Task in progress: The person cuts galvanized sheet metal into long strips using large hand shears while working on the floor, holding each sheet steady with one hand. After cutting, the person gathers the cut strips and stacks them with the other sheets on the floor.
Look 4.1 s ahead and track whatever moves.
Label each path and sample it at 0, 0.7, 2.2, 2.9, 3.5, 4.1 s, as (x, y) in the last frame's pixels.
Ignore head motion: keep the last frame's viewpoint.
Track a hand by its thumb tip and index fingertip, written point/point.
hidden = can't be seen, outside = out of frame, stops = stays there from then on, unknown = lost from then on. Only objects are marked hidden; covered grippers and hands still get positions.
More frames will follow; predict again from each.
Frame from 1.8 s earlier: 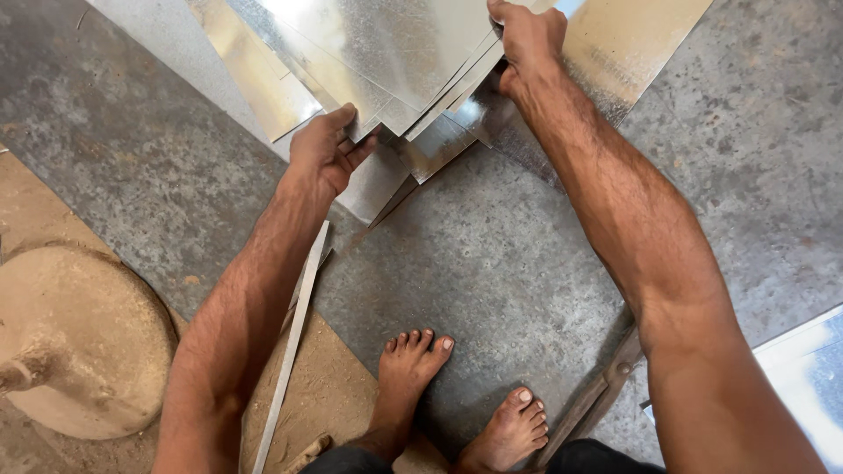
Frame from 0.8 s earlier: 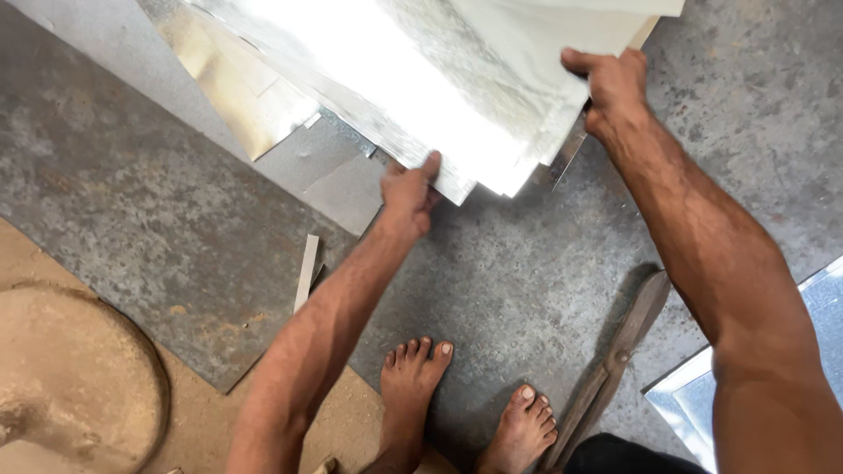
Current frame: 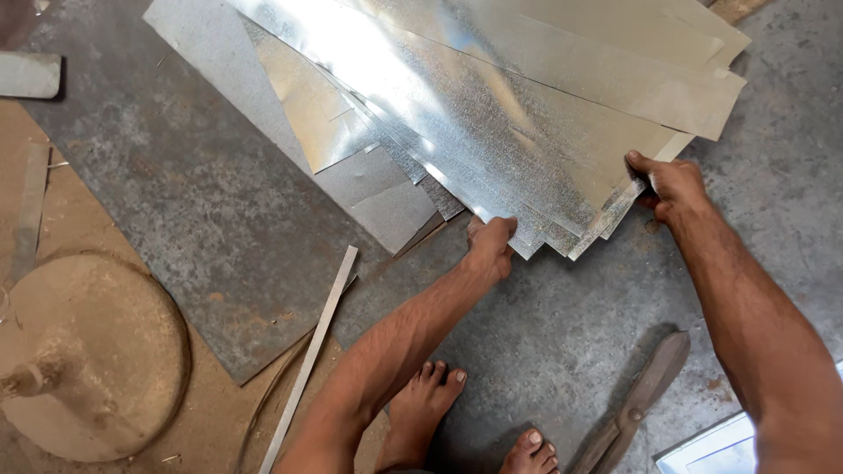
stack of cut metal strips: (507, 92) (513, 76) (487, 75) (485, 84) (476, 69) (475, 52)
scored galvanized sheet: (310, 112) (310, 112) (309, 105) (407, 154) stops
left hand: (513, 220)/(499, 209) (516, 211)/(499, 200) (320, 151)/(309, 155) (423, 188)/(424, 199) (428, 173)/(430, 176) (425, 169)/(420, 168)
right hand: (632, 155)/(637, 165) (645, 135)/(650, 144) (550, 128)/(553, 129) (543, 131)/(561, 139) (565, 109)/(562, 113) (565, 94)/(575, 95)

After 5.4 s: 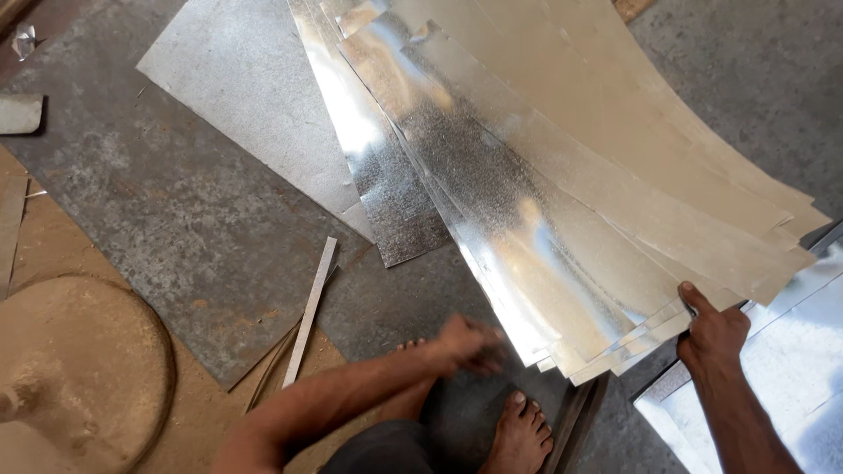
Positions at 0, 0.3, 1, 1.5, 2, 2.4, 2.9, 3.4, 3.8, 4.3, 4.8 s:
stack of cut metal strips: (566, 178) (568, 178) (567, 183) (677, 243) (768, 391) outside outside (821, 471) stops
plain galvanized sheet: hidden hidden hidden hidden (657, 181) (657, 181) (657, 181) (657, 181) (657, 181) (636, 176) (592, 162)
left hand: (498, 327)/(497, 330) (452, 230)/(446, 238) (464, 249)/(462, 257) (521, 298)/(519, 307) (616, 357)/(585, 341) (685, 385)/(645, 367) (676, 398)/(654, 390) (509, 177)/(500, 176) (516, 156)/(508, 161) (579, 228)/(579, 200) (507, 190)/(515, 173)
right hand: (684, 287)/(698, 278) (693, 285)/(705, 278) (676, 318)/(678, 314) (747, 431)/(734, 434) outside outside outside (507, 420)/(516, 406) (654, 382)/(660, 378) (549, 399)/(591, 396) (549, 424)/(570, 431)

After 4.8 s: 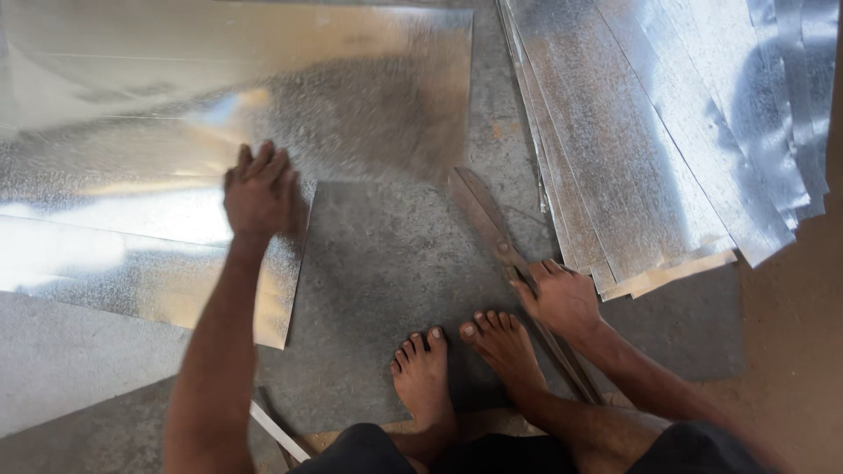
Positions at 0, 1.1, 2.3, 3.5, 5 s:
scored galvanized sheet: (132, 224) (132, 224) (152, 217) (109, 151) (87, 171)
plain galvanized sheet: (290, 92) (382, 92) (147, 73) stops
plain galvanized sheet: hidden hidden hidden (200, 249) (173, 265)
left hand: (294, 172)/(284, 152) (313, 213)/(292, 181) (232, 295)/(241, 303) (162, 244)/(183, 260) outside
right hand: (516, 283)/(534, 268) (592, 109)/(587, 107) (338, 198)/(334, 178) (192, 59)/(192, 62) (304, 180)/(267, 141)

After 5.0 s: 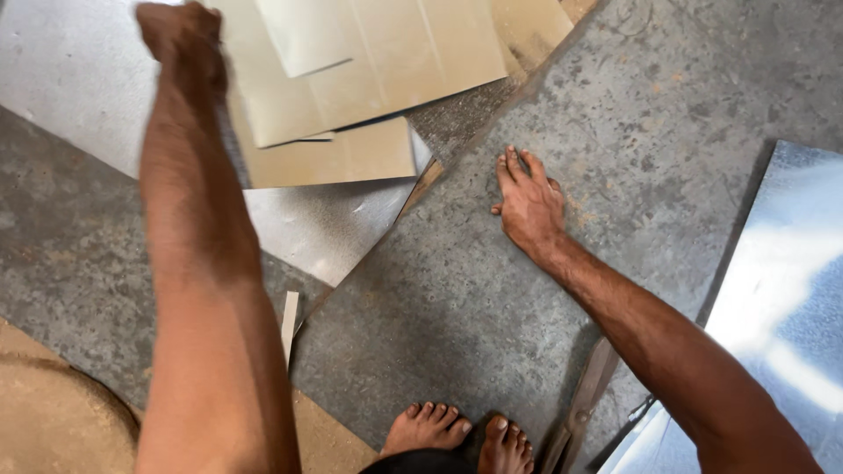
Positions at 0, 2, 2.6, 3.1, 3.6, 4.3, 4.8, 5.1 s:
scored galvanized sheet: (382, 53) (336, 21) (336, 14) (343, 12) (334, 5) outside (425, 128) (440, 160)
plain galvanized sheet: (527, 39) (527, 39) (468, 70) (381, 90) (349, 105) (491, 97) (650, 293) (663, 324)
plain galvanized sheet: (329, 161) (291, 126) (299, 119) (247, 122) (239, 129) (359, 139) (537, 332) (522, 369)
left hand: (216, 2)/(195, 19) outside outside outside outside (323, 3)/(313, 10) (483, 256)/(466, 236) (466, 291)/(471, 290)
right hand: (491, 212)/(502, 157) (371, 125)/(392, 77) (506, 73)/(503, 85) (414, 107)/(420, 116) (344, 166)/(354, 165) (375, 284)/(381, 271) (691, 322)/(681, 315) (615, 321)/(624, 308)

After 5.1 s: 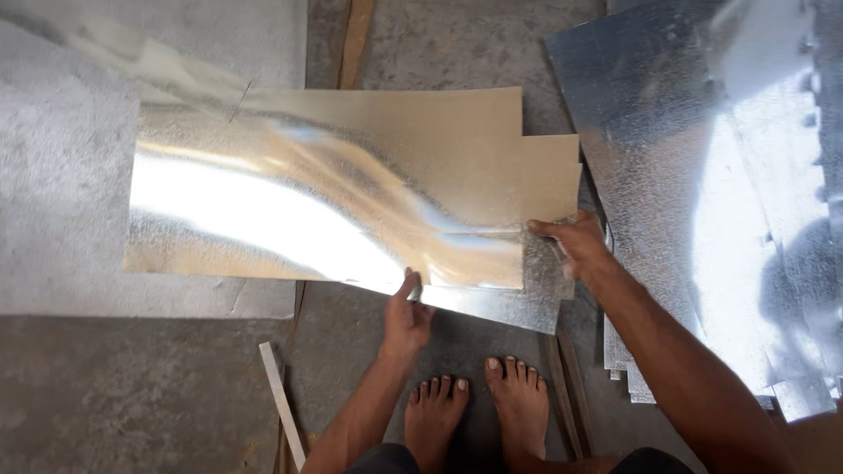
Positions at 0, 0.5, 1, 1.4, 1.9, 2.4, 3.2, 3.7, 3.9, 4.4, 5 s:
scored galvanized sheet: (329, 187) (382, 178) (577, 143) (678, 140) (690, 147) stops
plain galvanized sheet: (551, 198) (619, 223) (823, 382) (828, 404) hidden hidden hidden hidden hidden hidden hidden
plain galvanized sheet: (494, 309) (497, 326) (616, 342) (657, 349) hidden hidden hidden hidden hidden hidden hidden
narrow galvanized strip: (138, 59) (138, 59) (138, 59) (138, 59) (138, 59) (138, 59) (138, 59) (138, 59) (156, 67) (140, 42) (82, 34)
left hand: (410, 273)/(418, 272) (411, 269)/(406, 263) (587, 247)/(580, 237) (656, 238)/(642, 239) (420, 138)/(414, 127) (404, 139)/(391, 125) (410, 144)/(399, 131) (410, 142)/(405, 125) (414, 143)/(407, 128) (406, 144)/(400, 127) (416, 155)/(405, 135)
right hand: (534, 225)/(542, 214) (599, 269)/(617, 244) (780, 393)/(812, 388) (794, 409)/(797, 423) (611, 207)/(639, 186) (543, 91)/(556, 47) (451, 47)/(453, 27) (184, 95)/(175, 24) (202, 93)/(203, 34) (207, 92)/(202, 30) (154, 65)/(135, 48)

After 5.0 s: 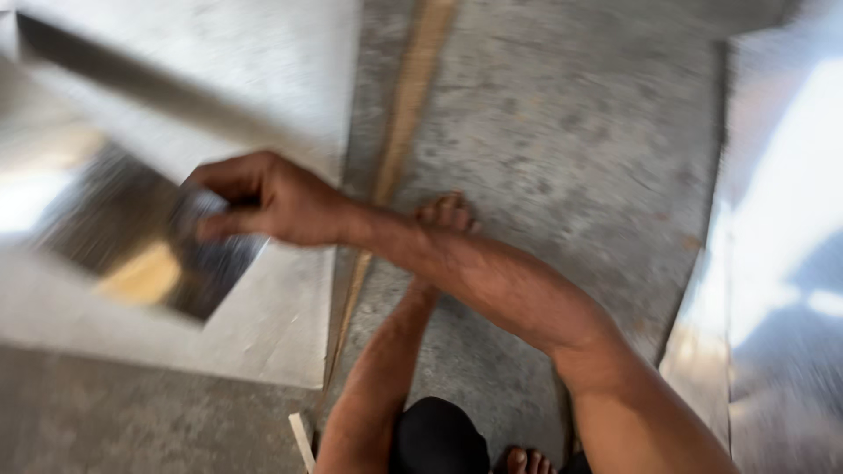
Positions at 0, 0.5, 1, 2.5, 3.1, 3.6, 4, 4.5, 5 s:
scored galvanized sheet: (784, 184) (784, 184) (784, 184) (660, 341) (657, 349) (637, 329) (634, 358) (634, 374) (636, 372)
narrow galvanized strip: (99, 211) (407, 333) (515, 233) (481, 324) stops
large hand shears: (565, 415) (565, 415) (565, 415) (564, 473) (530, 430) (551, 456) (549, 447) (524, 423) (515, 424)
left hand: (478, 226)/(467, 199) (462, 237)/(461, 216) (438, 313)/(436, 305) (530, 412)/(529, 398) (533, 407)/(534, 394) (560, 369)/(554, 352) (564, 390)/(565, 373) (560, 396)/(555, 374) (560, 390)/(556, 376)
right hand: (192, 234)/(164, 196) (466, 388)/(463, 358) (513, 389)/(513, 372) outside outside outside/(522, 469) outside outside outside

